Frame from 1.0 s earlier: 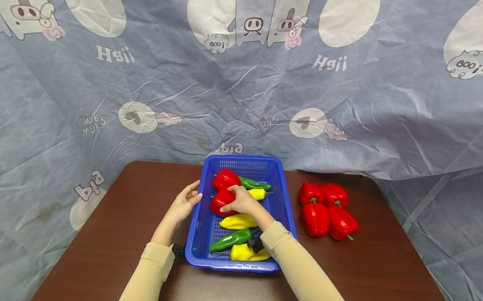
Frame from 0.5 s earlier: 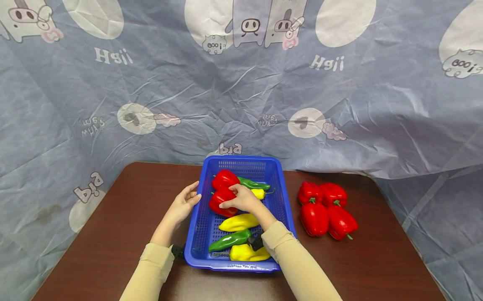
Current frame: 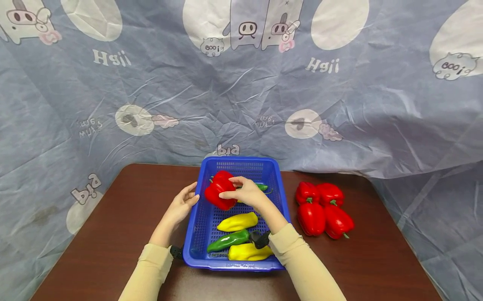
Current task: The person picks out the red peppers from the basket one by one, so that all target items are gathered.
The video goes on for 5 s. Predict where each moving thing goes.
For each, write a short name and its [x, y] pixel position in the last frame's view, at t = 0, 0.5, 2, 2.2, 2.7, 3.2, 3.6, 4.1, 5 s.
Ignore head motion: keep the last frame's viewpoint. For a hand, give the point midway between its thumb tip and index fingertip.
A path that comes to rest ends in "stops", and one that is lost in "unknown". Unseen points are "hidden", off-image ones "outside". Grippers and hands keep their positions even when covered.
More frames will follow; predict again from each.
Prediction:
red bell pepper: [221, 194] [247, 186] [325, 245] [325, 249] [322, 252] [324, 249] [326, 250] stops
right hand: [230, 187] [259, 180] [343, 242] [342, 246] [339, 249] [340, 248] [341, 248] [342, 248] [340, 208]

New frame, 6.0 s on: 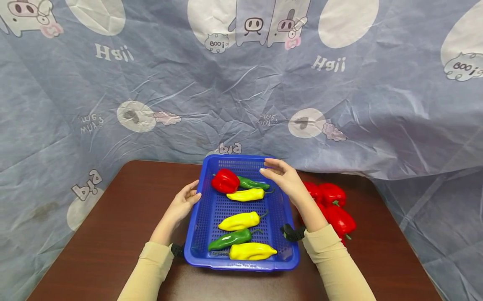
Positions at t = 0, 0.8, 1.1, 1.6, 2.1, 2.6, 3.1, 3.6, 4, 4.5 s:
red bell pepper: [226, 181] [226, 181] [226, 181] [224, 181] [224, 182] [224, 184] [227, 178] [241, 177] [261, 186] [296, 204]
right hand: [269, 165] [242, 169] [237, 171] [232, 175] [233, 179] [232, 180] [236, 174] [254, 173] [274, 181] [310, 199]

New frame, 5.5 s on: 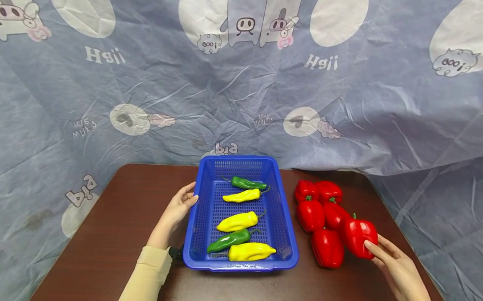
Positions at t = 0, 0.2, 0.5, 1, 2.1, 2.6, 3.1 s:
red bell pepper: [360, 237] [362, 244] [365, 251] [360, 256] stops
right hand: [378, 238] [379, 244] [382, 250] [377, 255] stops

